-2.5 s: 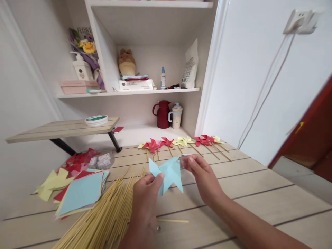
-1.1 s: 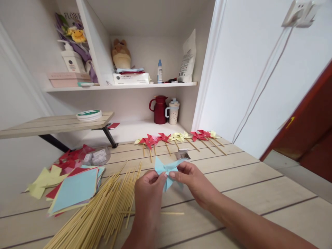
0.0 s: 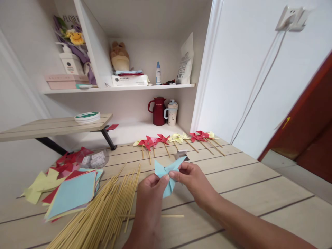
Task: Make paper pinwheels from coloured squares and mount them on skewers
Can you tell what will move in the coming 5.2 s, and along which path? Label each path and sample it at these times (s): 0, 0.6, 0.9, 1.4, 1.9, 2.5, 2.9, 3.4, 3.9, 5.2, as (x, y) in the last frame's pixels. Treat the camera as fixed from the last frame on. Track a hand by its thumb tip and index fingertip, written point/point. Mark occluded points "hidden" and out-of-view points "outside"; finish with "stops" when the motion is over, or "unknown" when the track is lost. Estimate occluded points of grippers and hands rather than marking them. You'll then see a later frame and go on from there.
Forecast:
light blue paper pinwheel: (168, 174) (170, 171) (169, 173) (167, 173) (154, 170) (143, 161) (142, 160) (153, 165) stops
metal thumbtack: (154, 225) (154, 225) (154, 225) (154, 225) (154, 225) (154, 226) (160, 211) (166, 197) (171, 186) (176, 200)
left hand: (171, 174)/(171, 175) (172, 176)/(166, 171) (172, 175)/(169, 173) (169, 174)/(168, 172) (157, 169)/(155, 170) (145, 163)/(144, 162) (144, 162)/(143, 162) (155, 166)/(153, 168) (154, 167)/(153, 170) (156, 168)/(154, 172)
right hand: (170, 174)/(173, 177) (172, 170)/(172, 173) (171, 172)/(172, 175) (172, 168)/(175, 178) (182, 160)/(176, 162) (157, 221)/(153, 225) (157, 210)/(157, 217) (170, 190)/(169, 194) (174, 182)/(170, 182) (173, 191)/(173, 193)

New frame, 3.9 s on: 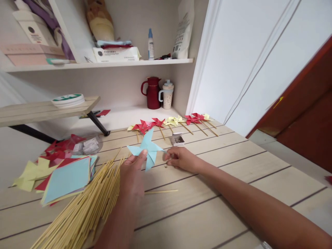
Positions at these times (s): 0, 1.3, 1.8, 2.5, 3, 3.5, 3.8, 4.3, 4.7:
light blue paper pinwheel: (146, 149) (148, 149) (144, 150) (147, 150) (149, 152) (160, 154) (162, 154) (163, 155) (165, 155)
metal thumbtack: (166, 166) (170, 178) (170, 178) hidden hidden hidden hidden hidden hidden
left hand: (148, 151)/(147, 153) (150, 152)/(148, 155) (145, 151)/(144, 154) (148, 152)/(147, 157) (150, 152)/(150, 153) (159, 155)/(161, 155) (160, 156)/(160, 158) (161, 156)/(161, 156) (163, 157)/(164, 157)
right hand: (168, 163)/(165, 163) (167, 170)/(167, 173) (173, 181)/(169, 174) (171, 181)/(171, 180) (167, 159)/(170, 161) (166, 158)/(168, 159) (166, 159)/(168, 162) (167, 158)/(170, 161) (168, 157)/(170, 159)

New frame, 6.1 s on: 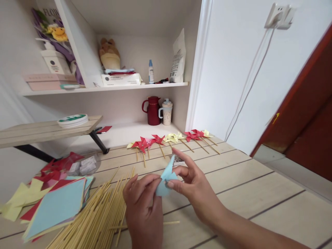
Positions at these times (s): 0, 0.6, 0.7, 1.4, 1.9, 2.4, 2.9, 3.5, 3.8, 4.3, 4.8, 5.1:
light blue paper pinwheel: (167, 180) (168, 181) (168, 182) (171, 186) (173, 187) (169, 181) (178, 192) (173, 177) (170, 174) (170, 172) (172, 171) (174, 171)
bamboo skewer: (164, 223) (164, 223) (164, 223) (164, 223) (164, 223) (164, 223) (164, 223) (164, 223) (164, 223) (164, 223) (159, 232) (161, 228)
left hand: (154, 188)/(162, 183) (152, 192)/(163, 184) (151, 192)/(164, 184) (152, 193)/(167, 185) (153, 192)/(169, 187) (157, 186)/(165, 183) (156, 193)/(172, 189) (160, 182)/(165, 181) (154, 177)/(150, 166) (82, 210)/(87, 203) (149, 229)/(152, 231) (149, 223)/(156, 240)
right hand: (168, 182)/(173, 151) (167, 184)/(170, 153) (167, 185)/(168, 160) (168, 185)/(170, 181) (171, 180)/(172, 179) (168, 182)/(173, 177) (174, 187)/(174, 188) (168, 181)/(170, 177) (170, 174)/(172, 169) (172, 173)/(172, 167) (174, 172)/(176, 165) (176, 171)/(177, 164)

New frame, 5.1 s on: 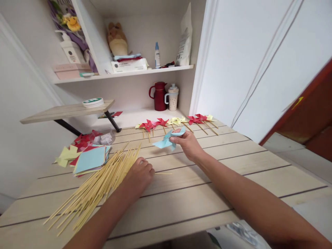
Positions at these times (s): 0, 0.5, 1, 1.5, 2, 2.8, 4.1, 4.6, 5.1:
light blue paper pinwheel: (169, 140) (183, 125) (186, 123) (189, 125) (173, 146) stops
bamboo skewer: (157, 173) (172, 146) (173, 148) (157, 140) (159, 139) (163, 143) (164, 143) (164, 144) (161, 141)
left hand: (150, 172)/(154, 182) (165, 151)/(167, 154) (166, 153)/(172, 148) (159, 142)/(163, 147) (161, 143)/(166, 145) (159, 153)/(164, 148) (160, 153)/(164, 149) (160, 154)/(164, 150) (154, 153)/(161, 148)
right hand: (170, 139)/(172, 136) (185, 123)/(185, 123) (187, 121)/(187, 123) (190, 123)/(191, 122) (172, 144)/(174, 143) (172, 142)/(173, 142) (173, 142)/(174, 142) (173, 142)/(174, 142) (173, 145)/(175, 142)

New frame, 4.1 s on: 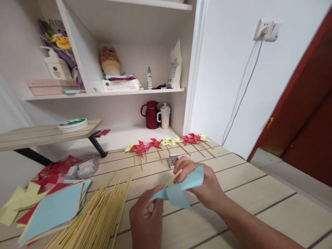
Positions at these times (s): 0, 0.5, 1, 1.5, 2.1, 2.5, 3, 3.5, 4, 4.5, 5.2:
light blue paper pinwheel: (178, 190) (178, 190) (181, 195) (180, 197) (178, 193) (178, 197) (177, 197) (178, 199) (180, 200) (165, 177) (148, 168)
bamboo skewer: (166, 185) (166, 186) (165, 191) (163, 192) (161, 191) (160, 192) (159, 193) (160, 195) (160, 195) (169, 166) hidden
left hand: (159, 196)/(164, 188) (159, 197)/(164, 190) (153, 201)/(162, 191) (146, 206)/(160, 194) (147, 202)/(158, 190) (147, 202)/(157, 190) (145, 203)/(154, 188) (143, 202)/(156, 188) (145, 197)/(157, 187) (147, 192)/(155, 183) (153, 185)/(155, 185)
right hand: (178, 184)/(179, 184) (178, 184)/(179, 183) (179, 191)/(182, 186) (181, 192)/(183, 187) (175, 188)/(179, 184) (176, 191)/(181, 188) (175, 189)/(185, 176) (178, 190)/(181, 189) (180, 189)/(182, 190) (173, 186)/(174, 160) (169, 167)/(169, 176)

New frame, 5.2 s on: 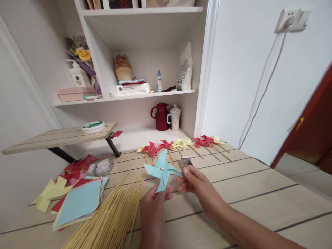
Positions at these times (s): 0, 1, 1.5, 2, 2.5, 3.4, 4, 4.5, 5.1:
light blue paper pinwheel: (161, 169) (156, 167) (152, 164) (158, 159) (148, 158) (147, 157) (186, 126) (196, 136) (197, 141)
metal thumbtack: (161, 169) (156, 167) (152, 164) (158, 159) (148, 158) (147, 156) (186, 126) hidden hidden
bamboo skewer: hidden (165, 206) (167, 199) (169, 192) (162, 186) (162, 184) (198, 151) (209, 150) (207, 151)
left hand: (167, 186)/(168, 186) (169, 182)/(168, 185) (166, 183)/(170, 186) (169, 184)/(174, 191) (166, 183)/(165, 188) (164, 180)/(166, 184) (176, 187)/(177, 188) (181, 194)/(184, 195) (180, 194)/(184, 197)
right hand: (182, 169)/(183, 178) (165, 214)/(166, 212) (166, 204)/(168, 204) (168, 196)/(170, 198) (166, 201)/(169, 195) (168, 200)/(171, 198) (202, 157)/(203, 160) (215, 159)/(213, 161) (212, 156)/(213, 161)

